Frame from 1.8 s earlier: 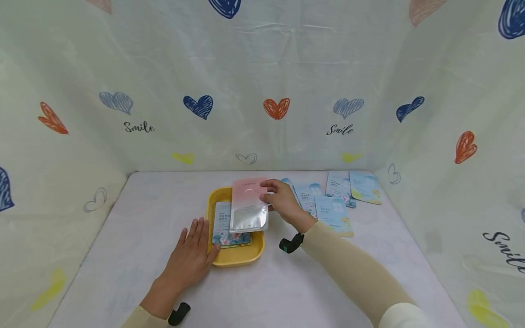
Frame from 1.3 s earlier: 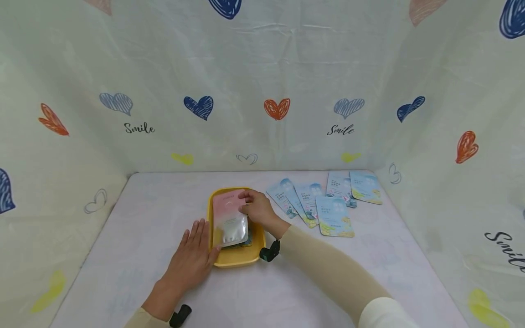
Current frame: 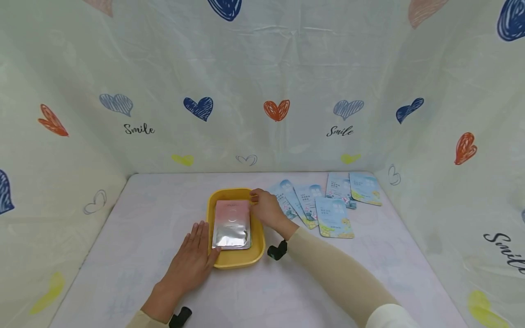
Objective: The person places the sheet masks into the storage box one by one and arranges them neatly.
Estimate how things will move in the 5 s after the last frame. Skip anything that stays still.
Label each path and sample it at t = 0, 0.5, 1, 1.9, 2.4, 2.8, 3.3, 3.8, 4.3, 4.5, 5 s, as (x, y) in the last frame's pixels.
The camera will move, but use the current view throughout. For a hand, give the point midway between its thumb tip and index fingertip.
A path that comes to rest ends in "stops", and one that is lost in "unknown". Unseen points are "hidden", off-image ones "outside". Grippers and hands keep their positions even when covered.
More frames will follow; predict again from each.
blue and yellow sheet mask packet: (334, 218) (334, 218) (333, 218) (326, 216) (311, 217) (310, 217) (310, 218) (310, 217) (310, 215) stops
right hand: (247, 201) (284, 193) (326, 212) (320, 221) (304, 222) (308, 212) (308, 210) (309, 210) (311, 206) (312, 203) (315, 198)

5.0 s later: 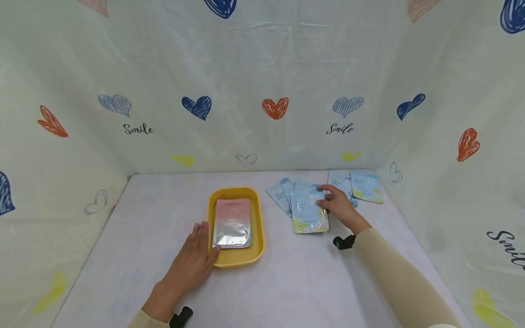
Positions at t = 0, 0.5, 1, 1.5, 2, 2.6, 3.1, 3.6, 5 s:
blue and yellow sheet mask packet: (309, 211) (306, 212) (304, 207) (291, 202) (265, 201) (232, 216) (228, 220) stops
right hand: (315, 196) (314, 201) (313, 198) (300, 191) (273, 189) (238, 202) (231, 206) (231, 208) (285, 186)

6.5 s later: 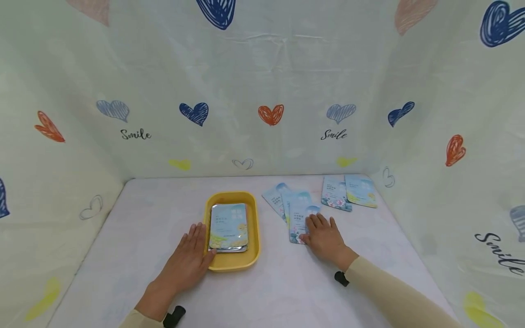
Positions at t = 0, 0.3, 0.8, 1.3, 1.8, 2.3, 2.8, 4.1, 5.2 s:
blue sheet mask packet with pink flowers: (304, 223) (305, 224) (305, 224) (301, 224) (300, 220) (299, 218) (298, 218) (282, 205) (228, 217)
right hand: (303, 229) (307, 219) (306, 218) (300, 214) (299, 202) (304, 206) (304, 208) (289, 193) (233, 204)

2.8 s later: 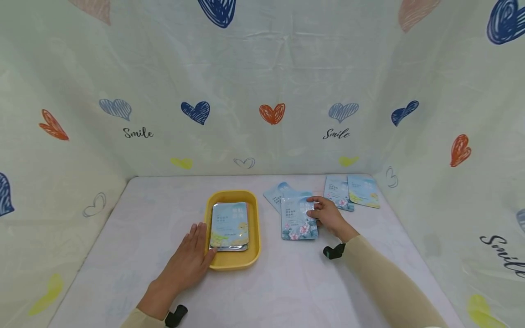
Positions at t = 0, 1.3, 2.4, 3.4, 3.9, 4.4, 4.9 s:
blue sheet mask packet with pink flowers: (299, 218) (283, 205) (229, 216) (227, 223) stops
blue and yellow sheet mask packet: (295, 194) (295, 194) (295, 194) (295, 194) (295, 194) (295, 207) (299, 209)
right hand: (305, 208) (291, 192) (234, 203) (232, 208) (249, 200) (292, 203) (298, 210)

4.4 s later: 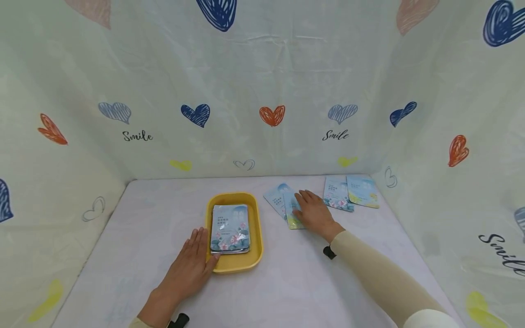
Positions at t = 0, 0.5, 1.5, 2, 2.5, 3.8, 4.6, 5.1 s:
blue and yellow sheet mask packet: (299, 210) (301, 210) (308, 218) (312, 226) (313, 226) (313, 221) (310, 227) (309, 227)
right hand: (293, 204) (298, 211) (306, 222) (312, 230) (313, 218) (312, 208) stops

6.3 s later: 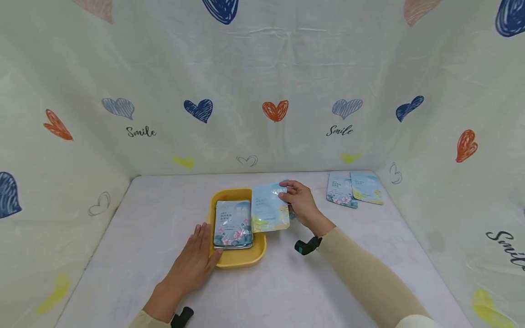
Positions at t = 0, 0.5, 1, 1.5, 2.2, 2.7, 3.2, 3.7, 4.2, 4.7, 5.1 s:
blue and yellow sheet mask packet: (270, 206) (241, 214) (231, 219) (230, 220) stops
blue sheet mask packet with pink flowers: (290, 199) (290, 199) (290, 199) (290, 199) (290, 199) (290, 199) (290, 199) (288, 199) (288, 199) (296, 203) (302, 206)
right hand: (277, 191) (247, 196) (235, 201) (234, 203) (239, 205) (247, 202) (272, 189) (286, 193) (283, 202) unknown

